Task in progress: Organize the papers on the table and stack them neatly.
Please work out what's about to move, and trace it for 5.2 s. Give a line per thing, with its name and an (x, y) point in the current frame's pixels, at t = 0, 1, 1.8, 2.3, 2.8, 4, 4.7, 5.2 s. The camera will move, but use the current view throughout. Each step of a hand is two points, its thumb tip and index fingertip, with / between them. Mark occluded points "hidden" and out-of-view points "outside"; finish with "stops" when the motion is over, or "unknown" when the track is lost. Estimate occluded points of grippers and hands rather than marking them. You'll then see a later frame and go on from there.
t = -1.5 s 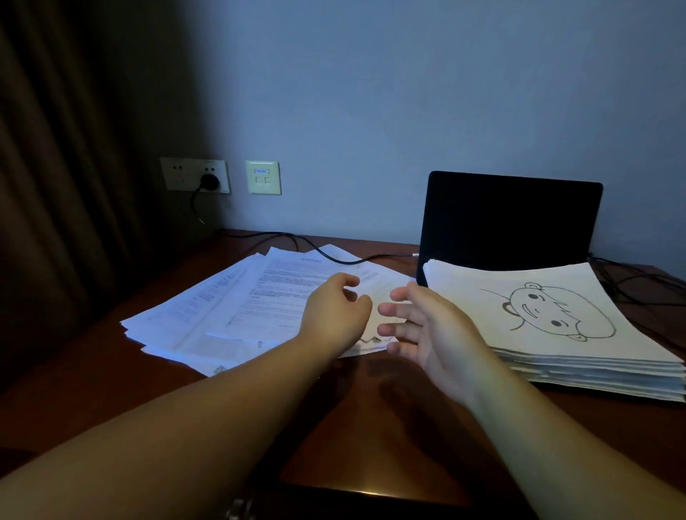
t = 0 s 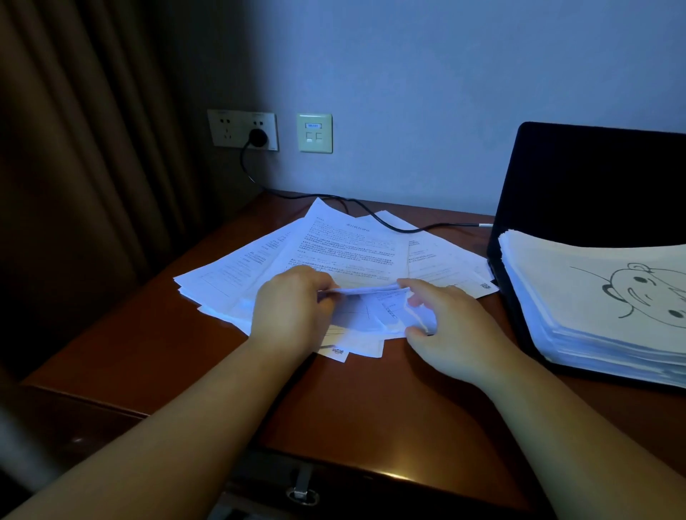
bundle of printed contracts with title page: (345, 255) (341, 265) (372, 275) (342, 328) (344, 336) (320, 302) (374, 270) (378, 309)
left hand: (335, 289)/(330, 296) (365, 332)/(366, 303) (318, 272)/(312, 292) (355, 423)/(314, 427) (284, 453)/(291, 448) (299, 469)/(312, 419) (314, 393)/(283, 341) (264, 260)/(301, 253)
right hand: (413, 325)/(398, 274) (407, 317)/(388, 304) (353, 435)/(344, 326) outside/(407, 390) (422, 444)/(425, 443) (418, 404)/(441, 326) (437, 309)/(435, 278) (437, 301)/(422, 260)

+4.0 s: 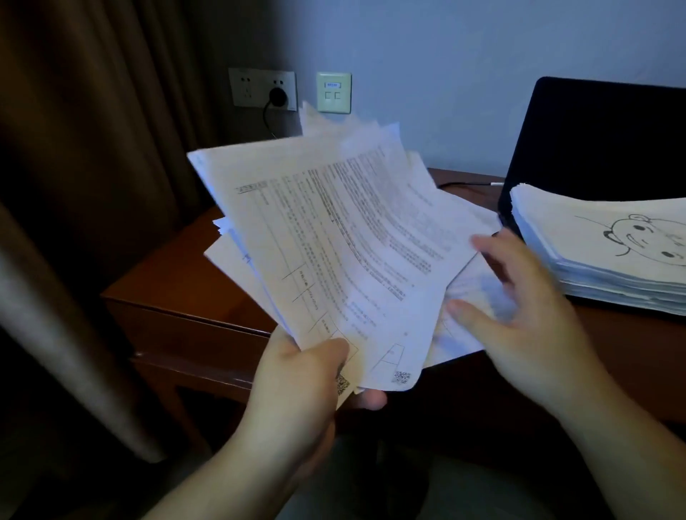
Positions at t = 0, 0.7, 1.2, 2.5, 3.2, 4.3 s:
bundle of printed contracts with title page: (343, 247) (403, 192) (405, 216) (399, 209) (409, 202) (396, 234)
left hand: (342, 352)/(352, 316) (362, 279)/(330, 250) (317, 179)/(340, 183) (334, 209)/(331, 191) (317, 198)/(322, 184) (327, 196)/(346, 204)
right hand: (440, 304)/(462, 241) (456, 238)/(454, 212) (455, 232)/(441, 201) (482, 210)/(478, 197) (491, 210)/(491, 195) (457, 231)/(444, 215)

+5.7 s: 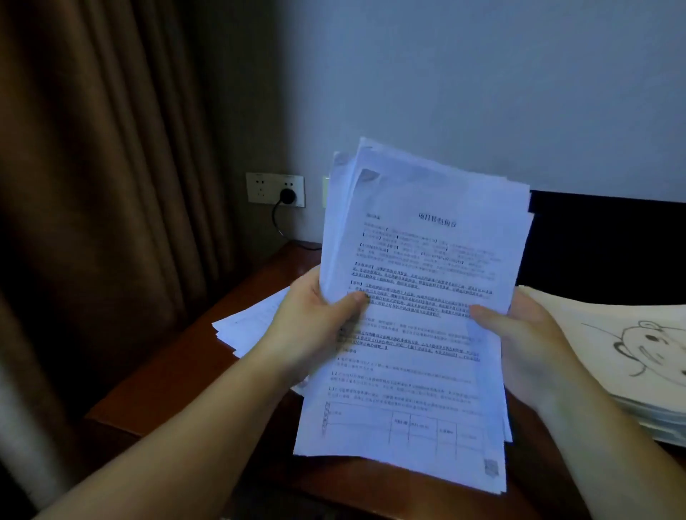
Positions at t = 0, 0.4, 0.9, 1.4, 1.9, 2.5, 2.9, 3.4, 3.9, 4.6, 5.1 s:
bundle of printed contracts with title page: (418, 316) (429, 297) (439, 291) (552, 282) (668, 322) (609, 346) stops
bundle of printed pages and certificates: hidden (369, 336) (369, 336) (369, 336) (369, 336) (369, 336) (369, 336) (356, 328) (361, 326) (335, 340) (350, 348)
left hand: (358, 298)/(361, 277) (373, 314)/(354, 280) (371, 379)/(371, 352) (450, 312)/(422, 290) (561, 340)/(534, 314) (523, 333)/(512, 322) (370, 315)/(355, 276) (319, 302)/(298, 280) (316, 312)/(324, 304) (290, 322)/(296, 307) (292, 314)/(297, 301)
right hand: (468, 312)/(458, 283) (502, 318)/(497, 287) (491, 357)/(478, 349) (594, 354)/(580, 361) (684, 378)/(655, 361) (602, 355)/(575, 404) (419, 346)/(424, 304) (389, 352)/(394, 327) (385, 363)/(381, 336) (392, 348)/(388, 322) (428, 298)/(453, 276)

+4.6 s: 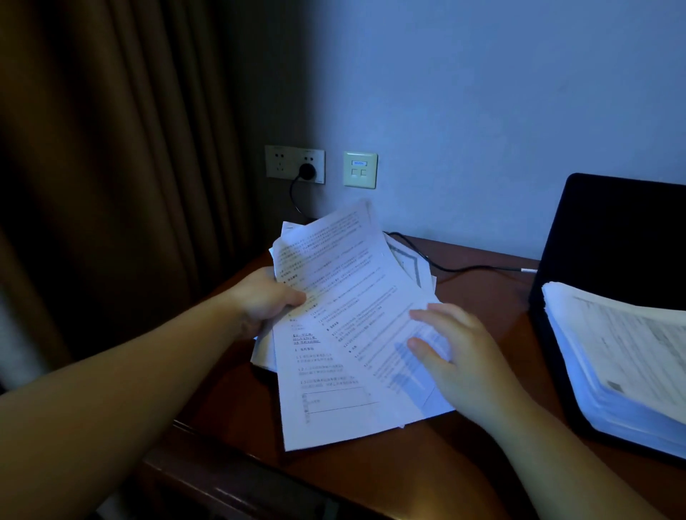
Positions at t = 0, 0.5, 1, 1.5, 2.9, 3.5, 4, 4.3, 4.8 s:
bundle of printed pages and certificates: (348, 327) (363, 338) (380, 357) (385, 344) (371, 327) (377, 327) (403, 324) (403, 329) (384, 322)
left hand: (302, 303)/(310, 288) (304, 296)/(310, 283) (316, 299)/(327, 288) (318, 310)/(324, 291) (307, 299)/(316, 280) (329, 322)/(337, 301) (328, 315)/(337, 290) (307, 305)/(304, 273) (325, 315)/(318, 281)
right hand: (408, 338)/(406, 311) (452, 287)/(481, 266) (473, 330)/(480, 325) (511, 325)/(505, 309) (468, 334)/(453, 319) (452, 337)/(436, 320) (482, 327)/(473, 310) (508, 325)/(504, 315) (469, 335)/(460, 313)

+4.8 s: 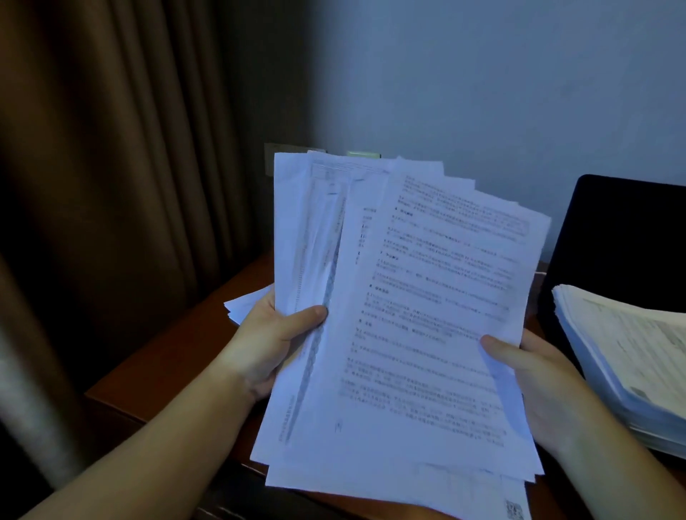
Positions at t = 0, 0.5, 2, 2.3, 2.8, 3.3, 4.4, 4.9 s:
bundle of printed pages and certificates: (407, 327) (424, 333) (415, 350) (406, 346) (426, 339) (431, 333) (401, 368) (419, 363)
left hand: (337, 319)/(327, 283) (323, 311)/(337, 289) (327, 344)/(338, 295) (341, 326)/(343, 296) (323, 305)/(335, 294) (322, 318)/(334, 301) (338, 330)/(339, 306) (323, 325)/(331, 308)
right hand: (484, 340)/(474, 316) (494, 331)/(501, 295) (495, 338)/(490, 313) (485, 340)/(469, 319) (500, 334)/(497, 309) (502, 333)/(499, 311) (465, 352)/(452, 331) (496, 348)/(483, 321)

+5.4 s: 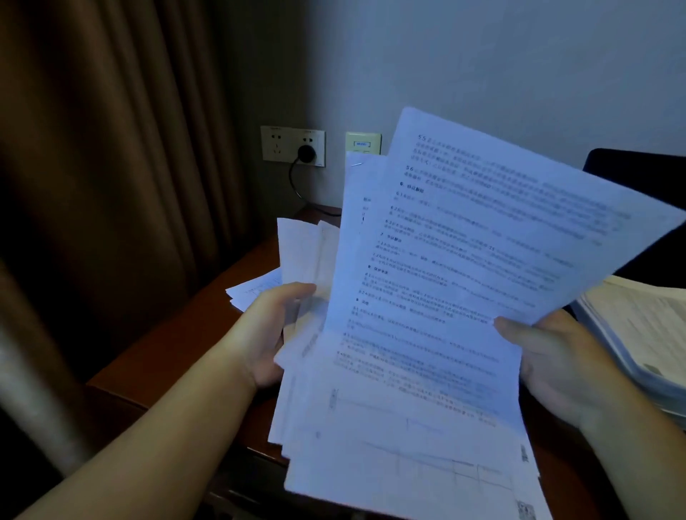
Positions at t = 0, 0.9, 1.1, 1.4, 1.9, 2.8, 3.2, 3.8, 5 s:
bundle of printed pages and certificates: (434, 322) (434, 370) (440, 356) (435, 333) (442, 319) (445, 297) (458, 292) (454, 285) (465, 281)
left hand: (320, 294)/(330, 297) (332, 323)/(344, 295) (327, 330)/(348, 297) (338, 306)/(342, 278) (326, 274)/(332, 266) (317, 260)/(293, 216) (347, 241)/(359, 285) (336, 229)/(339, 245) (343, 225)/(373, 217)
right hand: (495, 319)/(482, 283) (500, 348)/(496, 334) (509, 333)/(493, 291) (514, 313)/(508, 276) (517, 312)/(515, 275) (524, 300)/(516, 263) (520, 301)/(511, 263) (527, 302)/(519, 268) (527, 298)/(509, 266)

